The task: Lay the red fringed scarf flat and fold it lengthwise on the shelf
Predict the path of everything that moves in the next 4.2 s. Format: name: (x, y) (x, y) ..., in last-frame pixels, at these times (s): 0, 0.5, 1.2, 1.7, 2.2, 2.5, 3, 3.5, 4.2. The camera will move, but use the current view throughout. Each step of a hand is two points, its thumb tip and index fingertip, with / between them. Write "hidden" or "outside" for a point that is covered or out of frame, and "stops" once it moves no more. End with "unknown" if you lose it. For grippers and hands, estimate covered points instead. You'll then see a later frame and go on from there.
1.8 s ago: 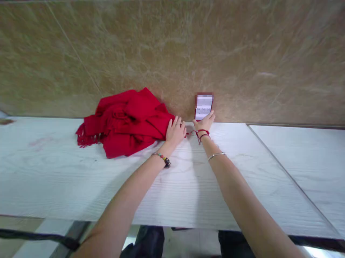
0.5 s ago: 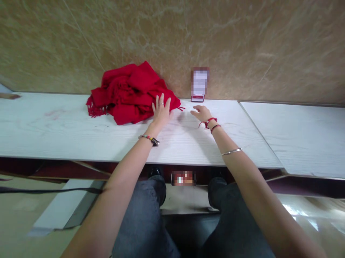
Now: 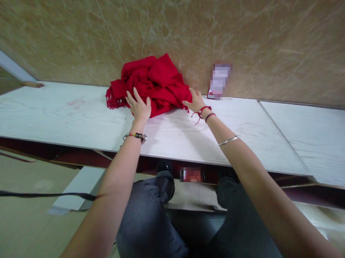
red fringed scarf: (161, 86) (157, 88) (155, 88) (160, 89) (173, 97) (178, 101) (181, 98) (196, 110) (198, 112)
left hand: (149, 96)/(133, 88) (150, 98)/(138, 82) (151, 98)/(139, 84) (152, 98)/(138, 82) (162, 97)/(151, 80) (169, 98)/(165, 80) (167, 95)/(159, 81) (170, 95)/(161, 81) (155, 90)/(155, 76)
right hand: (184, 103)/(189, 89) (173, 99)/(169, 87) (169, 93)/(164, 82) (186, 104)/(179, 98) (232, 111)/(229, 110) (212, 116)/(213, 101) (214, 113)/(210, 113) unknown

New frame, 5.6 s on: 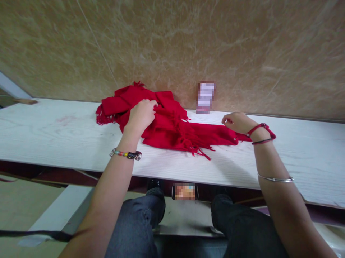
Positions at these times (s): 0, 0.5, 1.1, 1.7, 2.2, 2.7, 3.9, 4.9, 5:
red fringed scarf: (189, 134) (185, 133) (203, 134) (199, 137) (204, 137) stops
left hand: (155, 113)/(161, 109) (181, 114)/(185, 114) (197, 135)/(196, 128) (189, 132)/(191, 134) (198, 129)/(197, 125) (191, 128)/(191, 131) (178, 132)/(179, 131) (179, 131)/(179, 135) (181, 134)/(181, 137)
right hand: (225, 123)/(221, 124) (192, 129)/(189, 118) (209, 117)/(210, 122) (204, 138)/(201, 137) (208, 120)/(204, 122) (214, 117)/(211, 119) (230, 120)/(226, 117) (229, 119)/(226, 118) (223, 121)/(221, 117)

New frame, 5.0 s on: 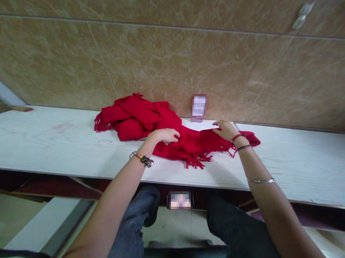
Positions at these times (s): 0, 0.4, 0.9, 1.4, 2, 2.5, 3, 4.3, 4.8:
left hand: (176, 140)/(176, 143) (175, 142)/(176, 144) (161, 138)/(165, 138) (171, 140)/(168, 143) (159, 135)/(157, 132) (172, 137)/(173, 140) (171, 137)/(174, 135) (175, 146)/(176, 143) (186, 139)/(187, 143)
right hand: (214, 129)/(213, 125) (211, 129)/(209, 130) (228, 122)/(226, 124) (202, 137)/(200, 134) (224, 121)/(221, 120) (208, 132)/(206, 129) (212, 126)/(209, 127) (213, 121)/(212, 123) (213, 120)/(213, 122)

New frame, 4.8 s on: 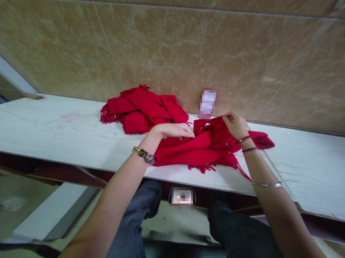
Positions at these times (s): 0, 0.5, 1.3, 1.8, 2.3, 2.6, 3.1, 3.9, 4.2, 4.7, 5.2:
red fringed scarf: (201, 146) (199, 141) (205, 148) (207, 145) (197, 144) (196, 144) (196, 144) (189, 145) (193, 147) (188, 137) (190, 146)
left hand: (193, 137)/(194, 141) (170, 127)/(174, 126) (202, 133)/(201, 131) (200, 126)/(199, 127) (161, 133)/(160, 134) (177, 127)/(170, 132) (175, 124)/(176, 123) (169, 122)/(164, 129) (181, 134)/(181, 134) (163, 108)/(164, 109) (178, 123)/(175, 127)
right hand: (223, 118)/(223, 120) (233, 116)/(231, 118) (218, 123)/(216, 126) (220, 116)/(219, 121) (232, 127)/(235, 132) (222, 128)/(220, 127) (216, 132)/(213, 132) (216, 130)/(216, 133) (209, 132)/(210, 134) (229, 121)/(226, 123) (212, 126)/(211, 127)

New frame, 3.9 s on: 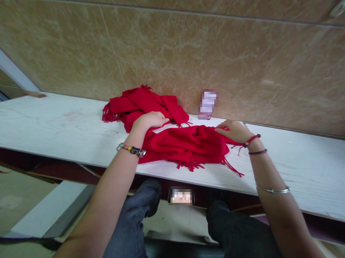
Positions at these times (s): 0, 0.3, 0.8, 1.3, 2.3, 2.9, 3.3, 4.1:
red fringed scarf: (189, 145) (193, 147) (188, 136) (190, 145) (189, 145) (188, 144) stops
left hand: (170, 121)/(165, 128) (181, 133)/(181, 134) (164, 108)/(165, 109) (178, 123)/(176, 127) (173, 127)/(167, 134) (174, 125)/(175, 125) (174, 125)/(175, 125) (153, 127)/(155, 127)
right hand: (215, 131)/(215, 133) (209, 132)/(209, 134) (228, 121)/(226, 124) (211, 126)/(211, 128) (209, 136)/(212, 143) (205, 134)/(202, 134) (206, 130)/(201, 129) (239, 128)/(235, 128)

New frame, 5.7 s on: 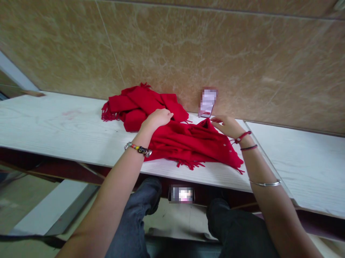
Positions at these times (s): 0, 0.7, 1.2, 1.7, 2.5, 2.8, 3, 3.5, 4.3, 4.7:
red fringed scarf: (193, 143) (191, 140) (193, 141) (194, 142) (195, 142) (195, 142) (195, 142) (197, 127) (194, 142) (195, 144)
left hand: (170, 117)/(170, 121) (168, 114)/(173, 115) (162, 121)/(165, 122) (179, 123)/(176, 124) (175, 129)/(179, 129) (177, 124)/(179, 125) (177, 119)/(179, 121) (155, 100)/(158, 101) (180, 121)/(186, 119) (182, 126)/(187, 127)
right hand: (214, 125)/(210, 126) (214, 119)/(209, 117) (222, 118)/(219, 117) (212, 124)/(210, 122) (218, 120)/(216, 119) (213, 123)/(210, 122) (213, 127)/(211, 125) (245, 114)/(242, 114) (205, 126)/(204, 123) (212, 128)/(209, 129)

